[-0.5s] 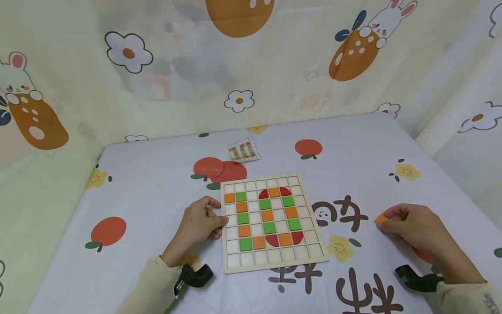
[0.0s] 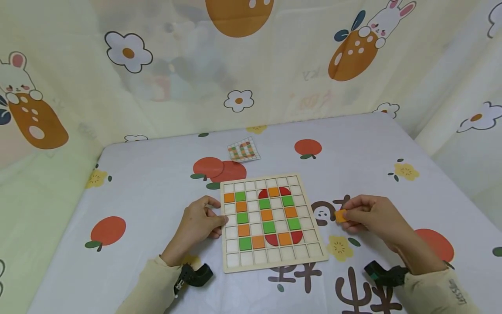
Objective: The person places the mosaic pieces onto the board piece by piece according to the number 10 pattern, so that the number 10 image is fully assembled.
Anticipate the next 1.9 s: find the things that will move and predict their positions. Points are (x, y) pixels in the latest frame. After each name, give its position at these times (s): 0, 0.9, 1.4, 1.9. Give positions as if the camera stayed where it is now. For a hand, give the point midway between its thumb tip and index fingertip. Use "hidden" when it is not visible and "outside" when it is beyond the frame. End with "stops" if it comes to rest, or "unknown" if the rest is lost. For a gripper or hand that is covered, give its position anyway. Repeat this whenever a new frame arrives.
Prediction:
orange square mosaic tile: (340, 215) (244, 235) (233, 242) (231, 245)
right hand: (346, 211) (254, 229) (241, 235) (241, 236)

